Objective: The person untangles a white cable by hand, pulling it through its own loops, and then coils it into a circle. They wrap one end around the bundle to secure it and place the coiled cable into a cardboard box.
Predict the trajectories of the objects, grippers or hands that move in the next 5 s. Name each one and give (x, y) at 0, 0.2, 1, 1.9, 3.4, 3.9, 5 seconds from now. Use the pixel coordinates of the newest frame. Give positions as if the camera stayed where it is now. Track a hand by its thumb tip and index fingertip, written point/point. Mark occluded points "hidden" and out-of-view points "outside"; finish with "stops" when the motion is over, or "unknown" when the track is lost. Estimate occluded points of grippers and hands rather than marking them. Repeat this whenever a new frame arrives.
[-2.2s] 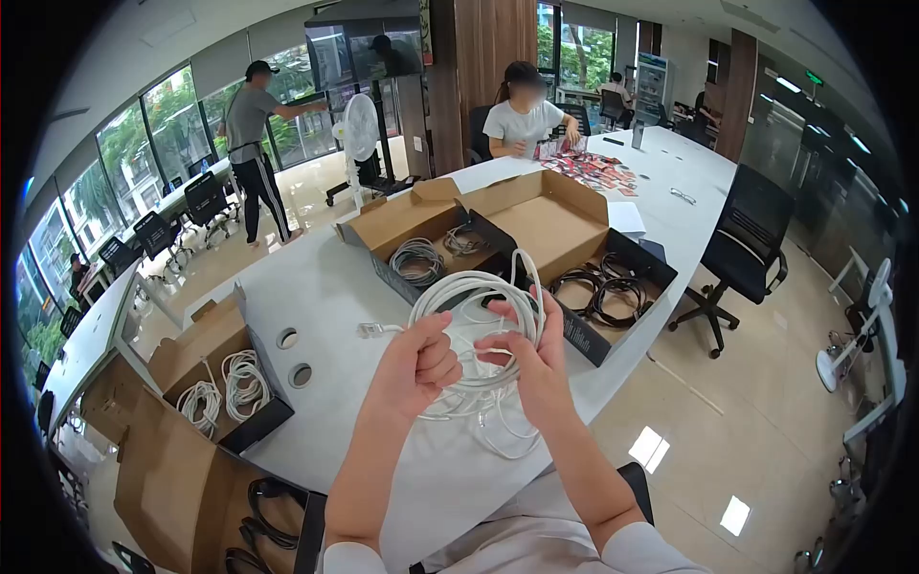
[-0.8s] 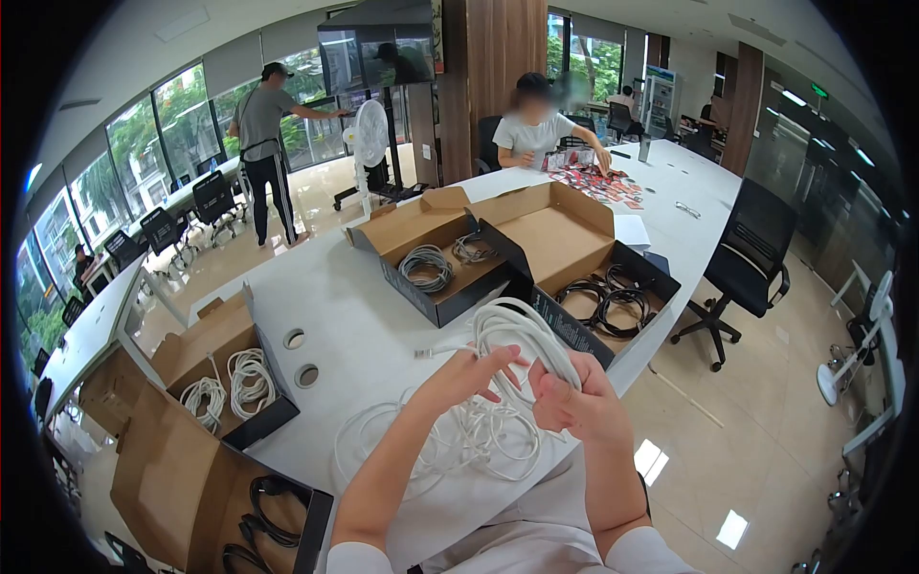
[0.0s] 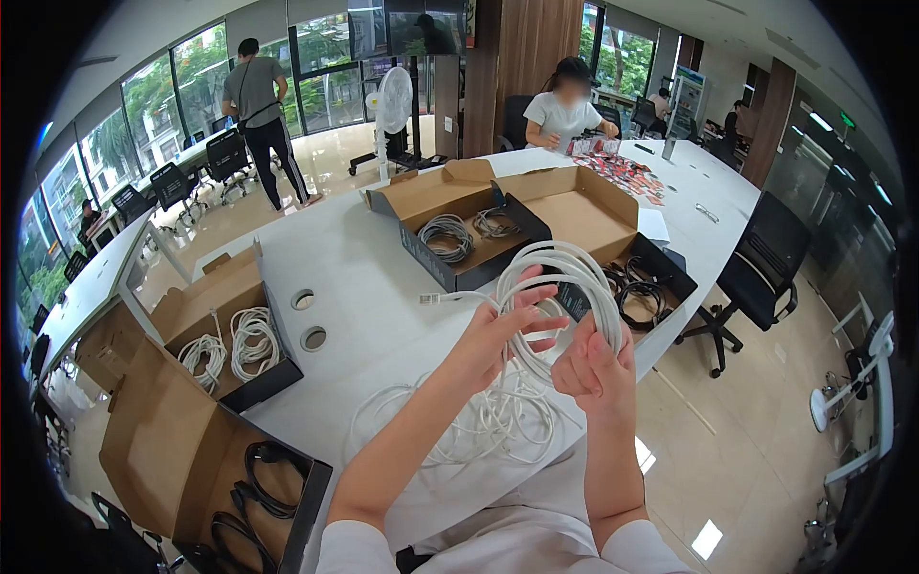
thick white network cable: (557, 309) (549, 305) (263, 266) (291, 250) (285, 245) (358, 240) (438, 257)
left hand: (531, 301)/(543, 282) (522, 297)/(540, 303) (247, 269)/(256, 290) (259, 260)/(280, 285) (254, 253)/(273, 281) (321, 244)/(330, 259) (431, 249)/(413, 256)
right hand: (601, 337)/(580, 356) (590, 340)/(564, 357) (503, 387)/(501, 378) (506, 345)/(509, 326) (508, 236)/(507, 230) (530, 227)/(503, 228) (499, 255)/(505, 238)

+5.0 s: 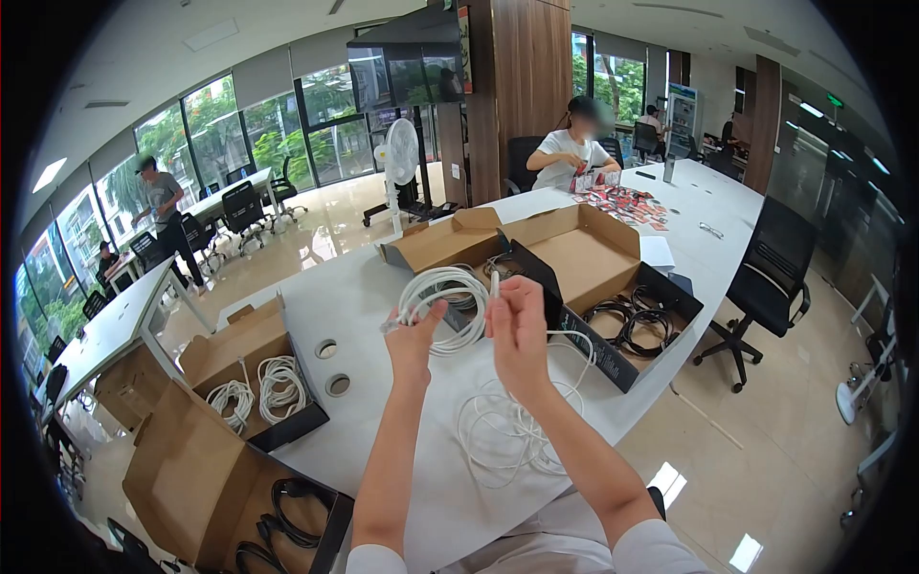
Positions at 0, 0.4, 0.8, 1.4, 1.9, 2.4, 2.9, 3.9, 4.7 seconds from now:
thick white network cable: (445, 307) (489, 311) (496, 313) (452, 297) (462, 308) (486, 313) (483, 317) (506, 320) (464, 310)
left hand: (440, 300)/(425, 306) (461, 301)/(475, 321) (458, 299)/(477, 317) (396, 296)/(412, 328) (420, 296)/(418, 335) (461, 309)/(442, 343) (469, 313)/(461, 341) (497, 319)/(451, 273) (428, 300)/(440, 302)
right hand: (497, 302)/(502, 287) (475, 301)/(484, 291) (479, 310)/(473, 291) (537, 316)/(515, 320) (542, 317)/(534, 308) (549, 307)/(536, 292) (523, 314)/(520, 310) (542, 306)/(550, 301) (540, 312)/(536, 300)

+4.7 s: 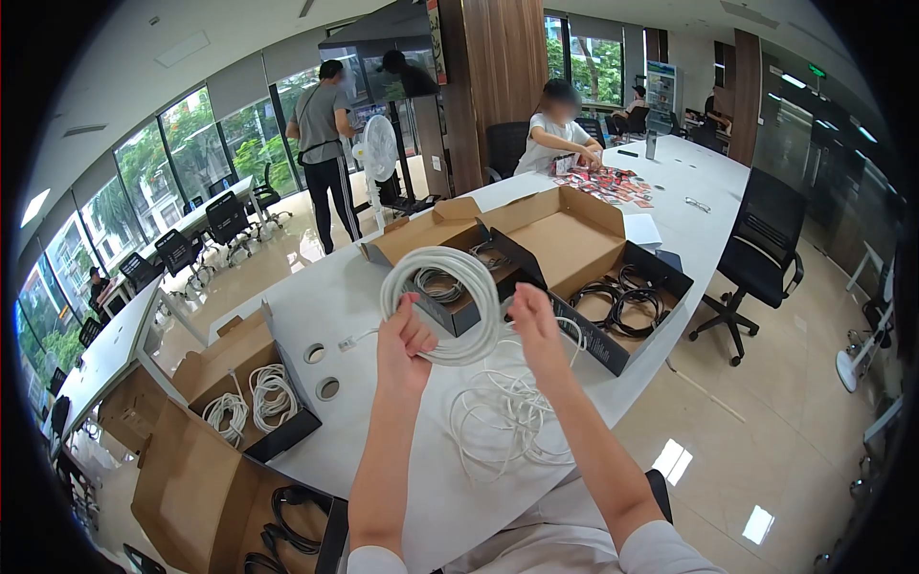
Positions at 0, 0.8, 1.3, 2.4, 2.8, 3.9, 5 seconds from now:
thick white network cable: (439, 304) (451, 303) (476, 312) (453, 313) (455, 315) (481, 321) (494, 335)
left hand: (402, 298)/(413, 299) (411, 307)/(420, 305) (435, 310)/(446, 312) (415, 308)/(422, 311) (418, 310)/(424, 312) (474, 320)/(471, 326) (488, 341)/(496, 321)
right hand: (517, 301)/(514, 288) (490, 316)/(497, 340) (506, 313)/(501, 307) (508, 319)/(505, 290) (504, 326)/(512, 288) (513, 315)/(525, 307) (511, 345)/(518, 335)

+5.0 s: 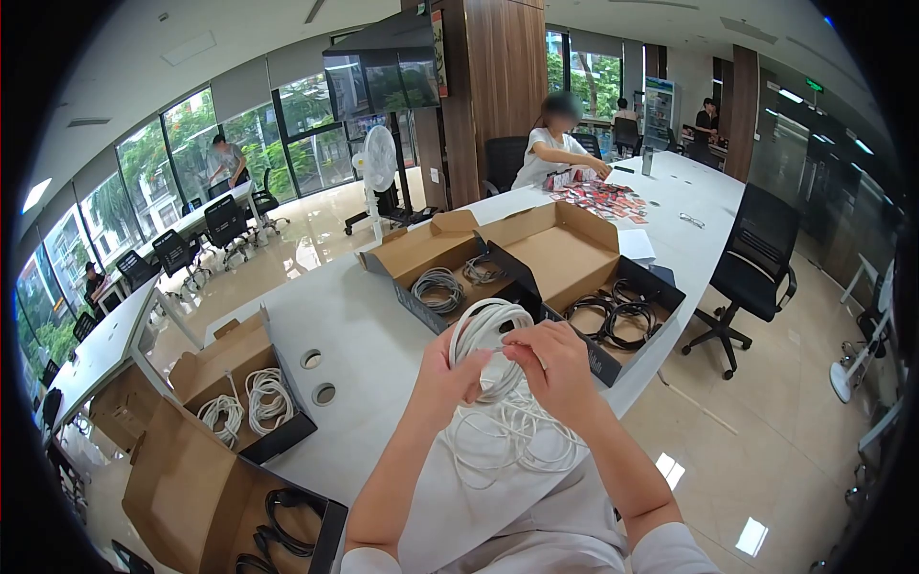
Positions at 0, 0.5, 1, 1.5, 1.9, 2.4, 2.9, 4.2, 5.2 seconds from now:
thick white network cable: (491, 342) (510, 369) (501, 362) (523, 372) (515, 364) (522, 346) (542, 350) (231, 407) (235, 425)
left hand: (485, 347)/(493, 328) (488, 343)/(509, 363) (462, 327)/(498, 358) (505, 349)/(512, 334) (489, 336)/(498, 326) (498, 337)/(493, 309) (540, 357)/(527, 319) (236, 386)/(232, 389) (239, 427)/(218, 410)
right hand: (507, 351)/(514, 342) (512, 333)/(516, 328) (520, 353)/(537, 331) (524, 372)/(525, 321) (513, 371)/(516, 311) (528, 349)/(537, 311) (531, 345)/(532, 328) (489, 395)/(479, 385) (486, 396)/(481, 385)

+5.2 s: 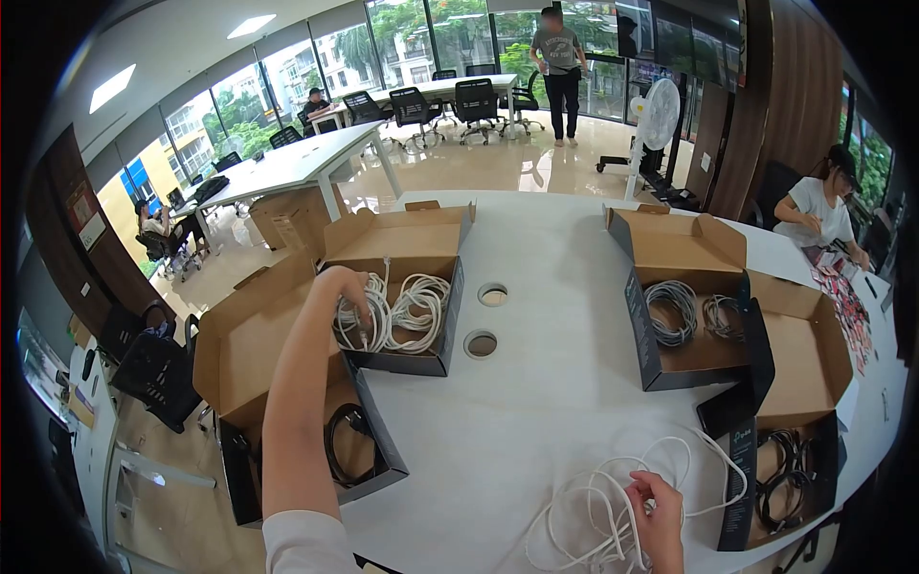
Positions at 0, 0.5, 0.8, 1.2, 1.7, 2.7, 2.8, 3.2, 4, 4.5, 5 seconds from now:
thick white network cable: (365, 313) (362, 311) (373, 306) (362, 302) (378, 299) (357, 322) stops
thin white cable: (582, 527) (582, 527) (582, 527) (582, 527) (582, 527) (582, 527) (582, 527) (582, 527) (621, 550) (427, 512) (420, 551)
white cable: (632, 505) (632, 505) (632, 505) (632, 505) (632, 505) (632, 505) (632, 505) (632, 505) (676, 500) (699, 497) (689, 560)
left hand: (363, 324)/(356, 290) (395, 324)/(363, 285) (385, 325)/(360, 283) (374, 306)/(354, 265) (382, 307)/(367, 270) outside outside outside (503, 553)/(521, 551) (269, 517)/(270, 510) (288, 543)/(323, 529)

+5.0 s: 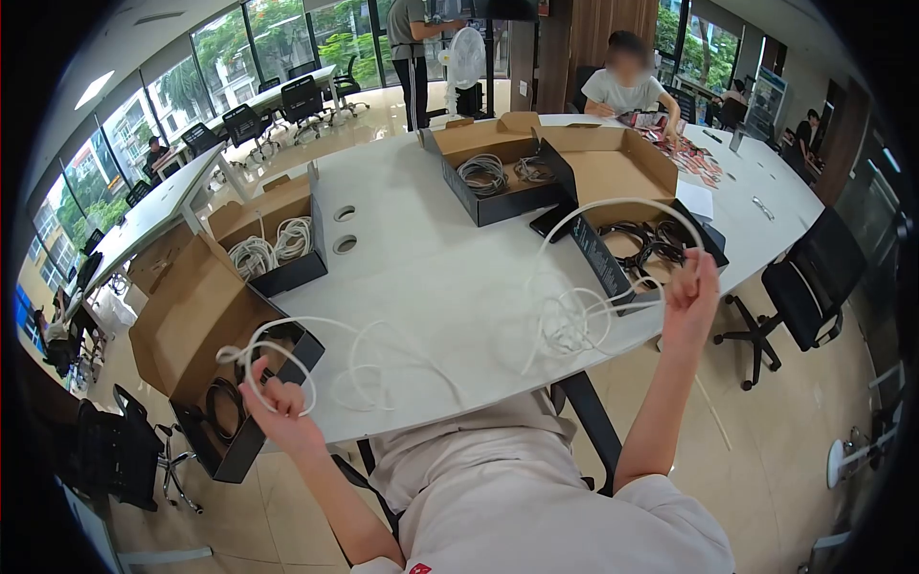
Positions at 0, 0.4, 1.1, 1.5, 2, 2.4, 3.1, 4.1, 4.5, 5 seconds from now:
thin white cable: (345, 362) (391, 356) (357, 361) stops
white cable: (582, 309) (604, 293) (576, 296) (575, 305) (571, 307) (568, 303) (565, 297) (569, 269) (534, 306) (533, 314)
left hand: (241, 385)/(264, 359) (294, 357)/(305, 346) (566, 340)/(565, 335) (211, 287)/(231, 266) (294, 300)/(243, 288) (590, 393)/(564, 375) (586, 384)/(580, 356) (498, 283)/(475, 249) (524, 301)/(533, 297) (529, 313)/(527, 307)
right hand: (707, 256)/(691, 251) (732, 278)/(720, 264) (643, 256)/(629, 255) (610, 263)/(611, 260) (652, 250)/(641, 248) (629, 261)/(638, 249) (589, 334)/(578, 302) (600, 268)/(587, 270) (572, 298)/(563, 302) (577, 298)/(570, 301)

